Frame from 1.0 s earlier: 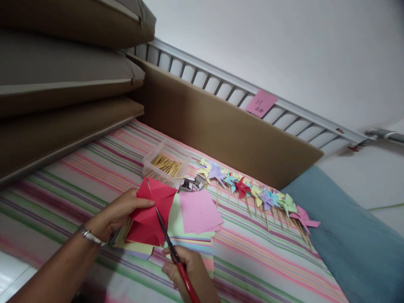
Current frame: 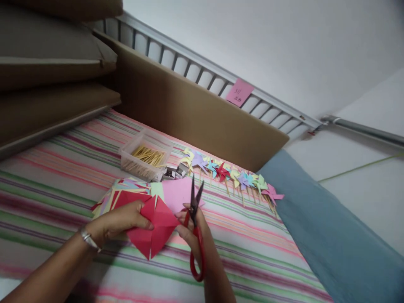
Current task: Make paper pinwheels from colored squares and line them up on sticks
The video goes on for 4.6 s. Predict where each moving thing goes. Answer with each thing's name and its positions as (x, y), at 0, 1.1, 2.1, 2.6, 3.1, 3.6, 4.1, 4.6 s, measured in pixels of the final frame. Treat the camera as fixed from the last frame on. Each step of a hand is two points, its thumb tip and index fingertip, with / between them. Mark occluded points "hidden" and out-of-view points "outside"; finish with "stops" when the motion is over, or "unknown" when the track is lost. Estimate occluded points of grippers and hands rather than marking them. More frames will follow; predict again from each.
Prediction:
red paper square for a pinwheel: (153, 226) (130, 201) (131, 201) (130, 202) (130, 202) (147, 222) (175, 215) (166, 209)
red-handled scissors: (195, 222) (160, 240) (157, 246) (156, 246) (157, 246) (202, 229) (204, 219) (192, 219)
left hand: (155, 228)/(161, 222) (137, 190)/(141, 186) (137, 194)/(141, 188) (137, 195)/(140, 189) (136, 195)/(141, 189) (149, 222)/(155, 215) (171, 217)/(172, 219) (170, 213)/(164, 218)
right hand: (179, 227)/(183, 207) (147, 241)/(149, 231) (146, 254)/(150, 257) (146, 252)/(146, 251) (146, 253)/(144, 250) (187, 229)/(190, 211) (192, 215)/(195, 205) (181, 214)/(186, 204)

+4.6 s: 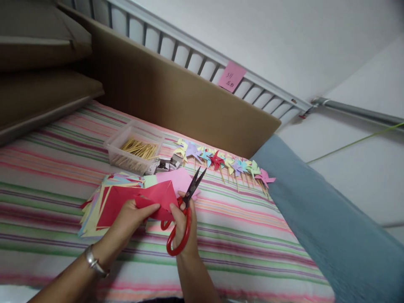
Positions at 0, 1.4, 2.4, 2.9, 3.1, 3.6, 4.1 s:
red paper square for a pinwheel: (158, 201) (119, 197) (109, 189) outside hidden hidden hidden
red-handled scissors: (185, 209) (156, 239) (189, 255) (258, 252) (263, 260) stops
left hand: (163, 204)/(157, 210) (125, 191)/(131, 183) (117, 192)/(113, 188) outside unknown
right hand: (175, 204)/(180, 194) (138, 247)/(140, 239) (195, 263)/(185, 256) (247, 251)/(237, 229) (209, 302)/(189, 271) unknown

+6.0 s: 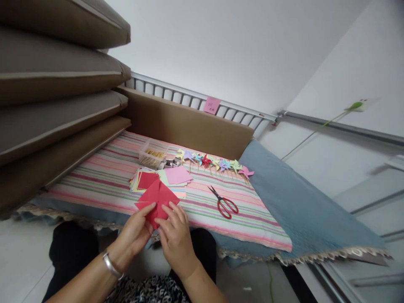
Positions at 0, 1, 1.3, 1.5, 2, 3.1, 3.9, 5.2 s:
red paper square for a pinwheel: (158, 199) (160, 204) (162, 201) (152, 205) (152, 202) (153, 203) (154, 203) (151, 205)
left hand: (157, 205)/(159, 201) (161, 208)/(162, 204) (155, 205)/(160, 203) (156, 207)/(157, 204) (153, 204)/(155, 200) (153, 204)/(155, 200) (150, 204)/(156, 203) (152, 207)/(151, 206)
right hand: (163, 226)/(154, 220) (174, 206)/(171, 207) (166, 212)/(162, 212) (159, 220)/(154, 219) (163, 220)/(155, 214) (174, 217)/(171, 208) (156, 217)/(154, 217) (152, 222)/(153, 224)

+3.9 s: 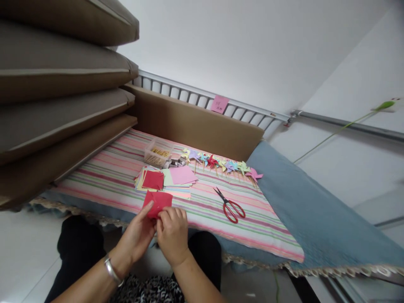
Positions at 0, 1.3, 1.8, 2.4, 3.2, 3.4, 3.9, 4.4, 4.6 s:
red paper square for a pinwheel: (158, 204) (155, 206) (155, 209) (155, 209) (156, 214) (158, 218) (161, 215) (167, 209) (173, 206)
left hand: (154, 205)/(160, 204) (156, 208)/(155, 207) (158, 209)/(159, 207) (158, 211)/(158, 212) (158, 214)/(159, 209) (160, 217)/(161, 211) (164, 214)/(164, 214) (169, 207)/(167, 207) (176, 205)/(174, 206)
right hand: (160, 218)/(157, 218) (155, 223)/(156, 226) (160, 216)/(158, 219) (162, 212)/(159, 216) (160, 215)/(170, 190) (160, 217)/(168, 193) (163, 213)/(169, 198) (185, 228)/(175, 216) (187, 225)/(179, 217)

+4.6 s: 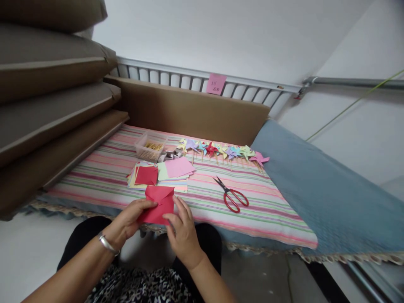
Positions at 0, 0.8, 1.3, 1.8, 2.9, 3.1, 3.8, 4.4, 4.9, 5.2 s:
red paper square for a pinwheel: (158, 205) (187, 200) (198, 205) (164, 209) (154, 219) (156, 219) (153, 216) (157, 223) stops
left hand: (160, 203)/(159, 204) (192, 202)/(189, 204) (202, 206)/(201, 208) (166, 210)/(165, 211) (154, 223)/(158, 216) (157, 221)/(160, 218) (155, 212)/(154, 212) (162, 226)/(163, 223) (161, 228)/(161, 227) (161, 230)/(161, 228)
right hand: (174, 223)/(164, 216) (189, 206)/(188, 208) (202, 210)/(201, 211) (175, 208)/(174, 196) (157, 217)/(162, 202) (158, 217)/(164, 203) (171, 235)/(161, 231) (165, 230)/(162, 230) (166, 228)/(163, 230) (166, 227)/(162, 229)

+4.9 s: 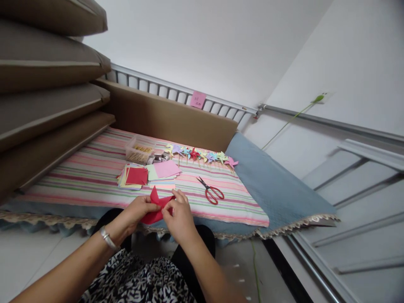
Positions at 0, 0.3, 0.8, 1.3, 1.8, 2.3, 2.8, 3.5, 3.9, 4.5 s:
red paper square for a pinwheel: (157, 207) (157, 207) (158, 212) (165, 209) (161, 203) (150, 195) (150, 198) (157, 205) (158, 207) (158, 203)
left hand: (164, 208)/(163, 208) (164, 209)/(163, 208) (160, 214)/(159, 212) (160, 201)/(161, 195) (165, 201)/(165, 200) (153, 193)/(151, 191) (154, 196)/(153, 195) (163, 205)/(163, 202) (163, 205)/(164, 203) (160, 202)/(160, 203)
right hand: (166, 211)/(163, 212) (165, 210)/(162, 212) (164, 210)/(164, 191) (167, 205)/(167, 189) (163, 199)/(167, 186) (174, 212)/(168, 196) (168, 207)/(162, 208) (166, 206)/(161, 207) (167, 206)/(163, 207) (173, 200)/(172, 197)

